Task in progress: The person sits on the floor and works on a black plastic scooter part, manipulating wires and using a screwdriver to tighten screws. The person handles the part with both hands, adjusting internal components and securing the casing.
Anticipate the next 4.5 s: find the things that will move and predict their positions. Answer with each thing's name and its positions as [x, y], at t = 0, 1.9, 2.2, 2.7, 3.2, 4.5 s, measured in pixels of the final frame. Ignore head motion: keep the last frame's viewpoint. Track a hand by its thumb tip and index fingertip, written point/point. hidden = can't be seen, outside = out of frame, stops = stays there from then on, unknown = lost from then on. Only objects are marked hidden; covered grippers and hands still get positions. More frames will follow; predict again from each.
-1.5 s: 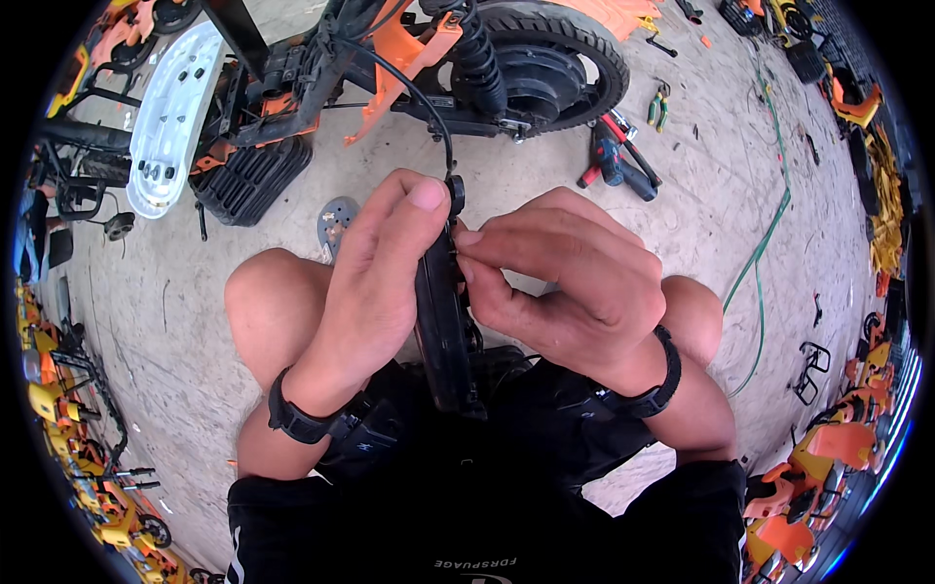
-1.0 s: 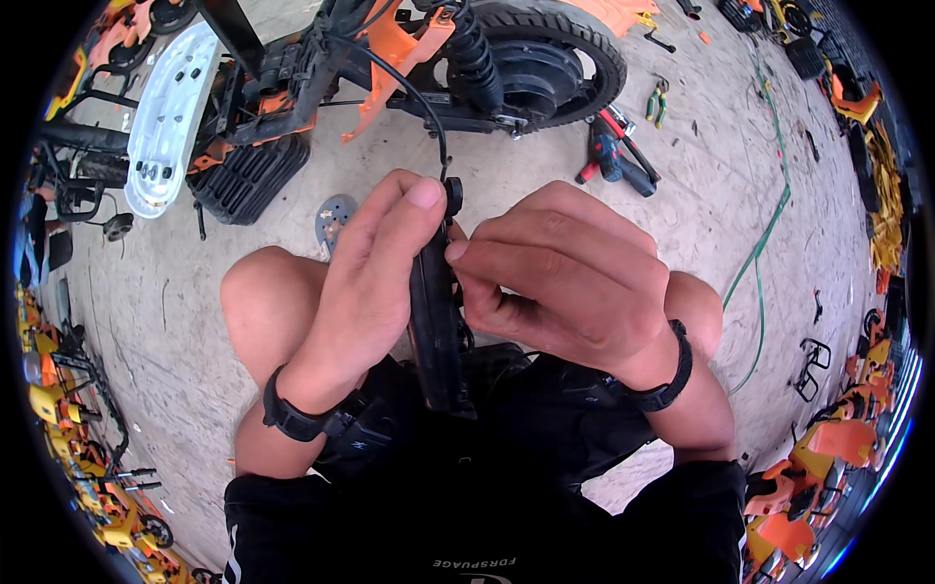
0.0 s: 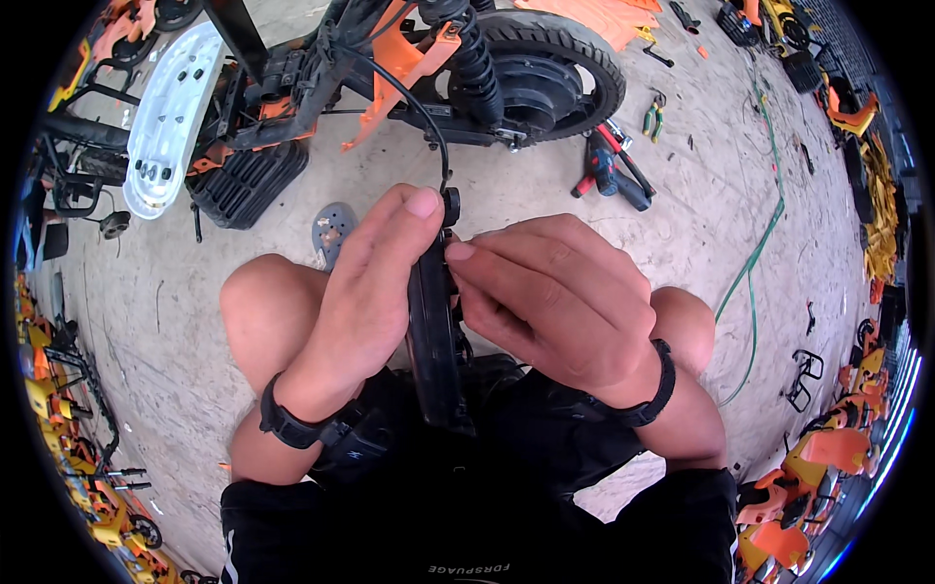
black plastic scooter light housing: [434, 318] [436, 329] [435, 331] [435, 329] [432, 329] [384, 273]
small metal clip: hidden hidden hidden [464, 279] [468, 288] [477, 248]
left hand: [420, 186]/[441, 233] [436, 194]/[456, 241] [437, 195]/[461, 242] [439, 195]/[462, 245] [425, 191]/[469, 232] [446, 281]/[435, 232]
right hand: [474, 271]/[476, 246] [477, 275]/[475, 257] [482, 283]/[476, 267] [474, 286]/[472, 261] [475, 290]/[468, 264] [482, 273]/[474, 226]

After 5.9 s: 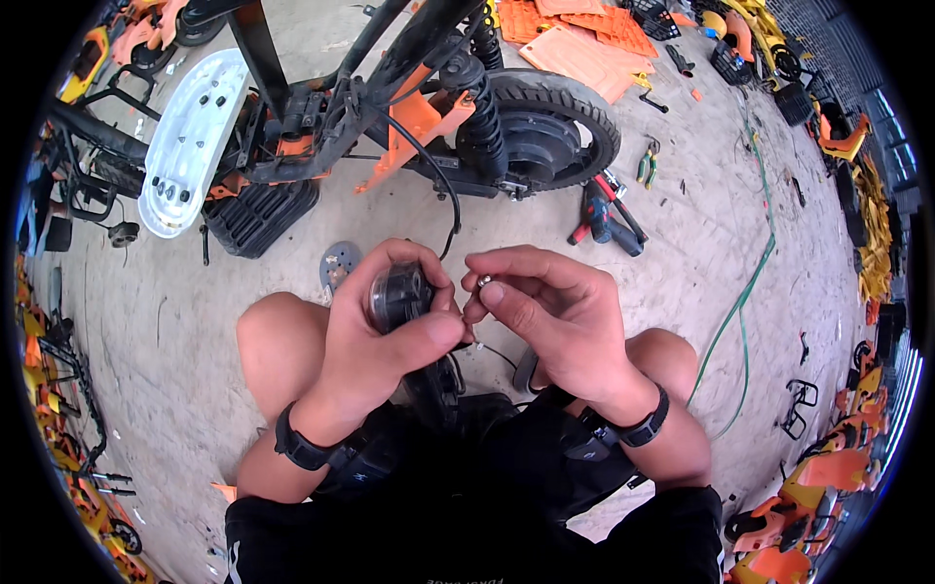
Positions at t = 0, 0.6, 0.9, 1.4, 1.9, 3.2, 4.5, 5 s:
black plastic scooter light housing: [408, 310] [405, 310] [404, 311] [408, 311] [407, 310] [411, 348] [428, 344] [430, 354]
small metal clip: [484, 282] [468, 318] [469, 322] [472, 327] [468, 329] [446, 289] hidden [450, 319]
left hand: [450, 310]/[445, 282] [457, 313]/[442, 287] [463, 314]/[437, 285] [465, 317]/[441, 285] [464, 317]/[439, 285] [439, 294]/[421, 263] [389, 238]/[447, 266] [399, 237]/[454, 275]
right hand: [486, 300]/[471, 265] [473, 334]/[475, 304] [487, 322]/[485, 308] [488, 320]/[493, 306] [495, 314]/[504, 300] [532, 262]/[533, 228] [472, 320]/[457, 288] [465, 320]/[457, 305]

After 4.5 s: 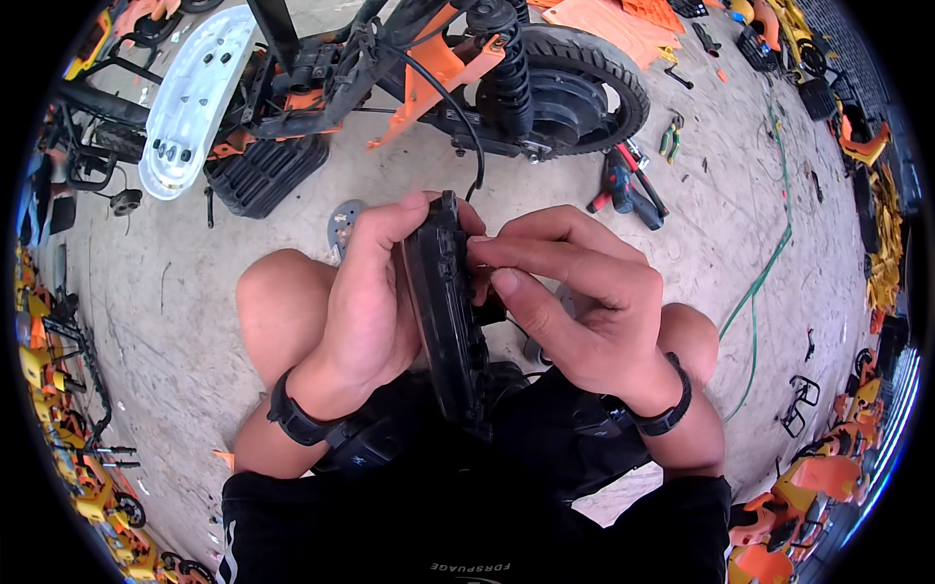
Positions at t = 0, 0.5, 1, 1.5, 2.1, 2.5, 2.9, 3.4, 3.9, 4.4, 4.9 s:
black plastic scooter light housing: [446, 310] [448, 322] [451, 327] [444, 342] [444, 365] [455, 362] [448, 364] [449, 361] [447, 367] [448, 370] [456, 355]
small metal clip: hidden [473, 281] [473, 272] [474, 290] [486, 307] [497, 314] [507, 315] [493, 314] [489, 325] [492, 316] [496, 295]
left hand: [405, 186]/[471, 221] [416, 185]/[477, 232] [426, 186]/[481, 237] [449, 205]/[482, 266] [468, 223]/[501, 293] [474, 231]/[502, 282] [470, 227]/[504, 295] [467, 227]/[499, 277] [472, 231]/[500, 286] [483, 234]/[509, 304] [466, 219]/[508, 293]
right hand: [497, 284]/[484, 245] [490, 283]/[482, 265] [490, 275]/[484, 262] [506, 281]/[484, 278] [511, 306]/[496, 298] [510, 310]/[504, 308] [513, 313]/[510, 307] [503, 312]/[498, 302] [504, 327]/[500, 304] [517, 323]/[502, 307] [497, 313]/[502, 286]

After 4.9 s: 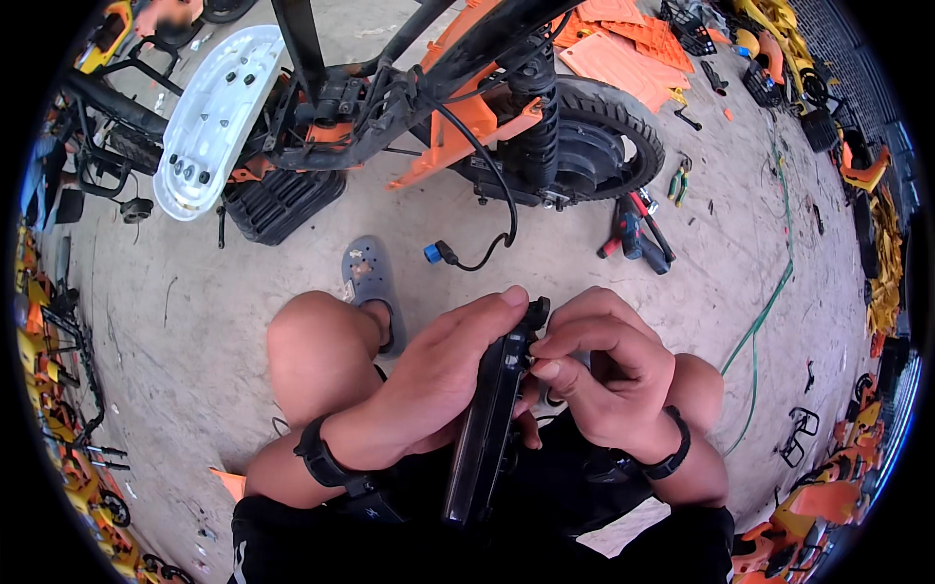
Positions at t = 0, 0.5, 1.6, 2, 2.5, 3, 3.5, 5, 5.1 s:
black plastic scooter light housing: [489, 412] [486, 412] [493, 402] [495, 403] [502, 410] [498, 406] [497, 388] [504, 395] [497, 388]
left hand: [502, 285]/[538, 355] [503, 280]/[543, 345] [494, 288]/[524, 325] [499, 295]/[522, 323] [519, 322]/[519, 318] [518, 334]/[502, 313] [497, 311]/[493, 293] [509, 329]/[493, 307] [501, 314]/[490, 297]
right hand: [529, 375]/[538, 352] [534, 364]/[550, 346] [542, 366]/[561, 355] [539, 379]/[557, 365] [543, 380]/[549, 366] [536, 380]/[543, 368] [537, 368]/[548, 352] [528, 375]/[527, 357] [531, 374]/[527, 356]

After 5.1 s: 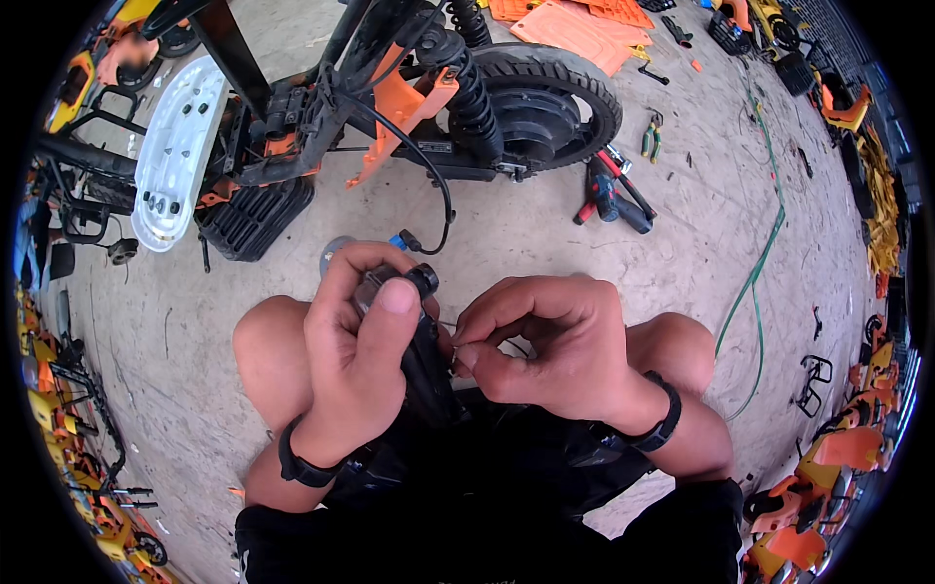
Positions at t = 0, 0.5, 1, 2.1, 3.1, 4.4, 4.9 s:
black plastic scooter light housing: [424, 365] [430, 376] [420, 367] [375, 332] [376, 333] [377, 322] [385, 328]
small metal clip: [456, 346] [450, 328] [461, 313] hidden [453, 386] [448, 394] [453, 407]
left hand: [407, 287]/[414, 273] [400, 266]/[428, 268] [366, 243]/[423, 271] [289, 214]/[339, 248] [281, 208]/[334, 240] [296, 201]/[339, 234] [312, 204]/[346, 235]
right hand: [466, 348]/[460, 330] [466, 344]/[462, 312] [472, 328]/[478, 299] [469, 371]/[456, 352] [469, 396]/[460, 375] [464, 388]/[456, 384] [463, 391]/[458, 394]

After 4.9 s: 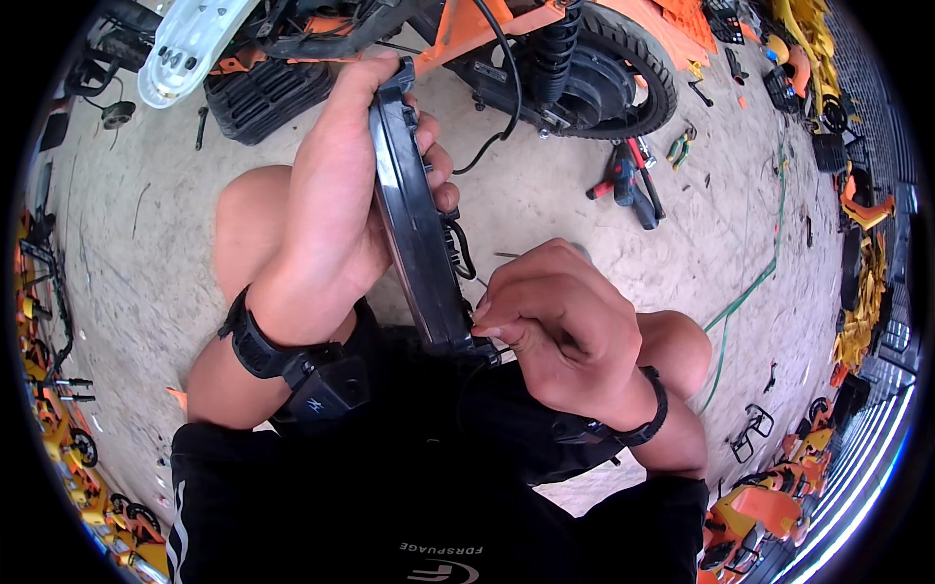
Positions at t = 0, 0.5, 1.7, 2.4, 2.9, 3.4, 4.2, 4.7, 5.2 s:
black plastic scooter light housing: [419, 222] [421, 234] [446, 181] [474, 161] [575, 296] [536, 230] [514, 221] [498, 221] [496, 220]
small metal clip: [476, 331] [478, 329] [546, 237] [624, 159] [654, 113] [650, 196] [566, 188] [565, 179] [562, 181]
left hand: [390, 56]/[409, 106] [394, 53]/[412, 115] [417, 74]/[411, 77] [325, 70]/[385, 91] [529, 253]/[549, 254] [523, 171]/[563, 179] [525, 172]/[526, 157] [520, 170]/[500, 149] [524, 178]/[499, 148]
right hand: [488, 316]/[492, 316] [503, 308]/[492, 324] [540, 252]/[568, 239] [637, 167]/[619, 135] [679, 159]/[662, 120] [644, 215]/[660, 180] [567, 204]/[578, 181] [561, 205]/[589, 179] [562, 202]/[591, 183]

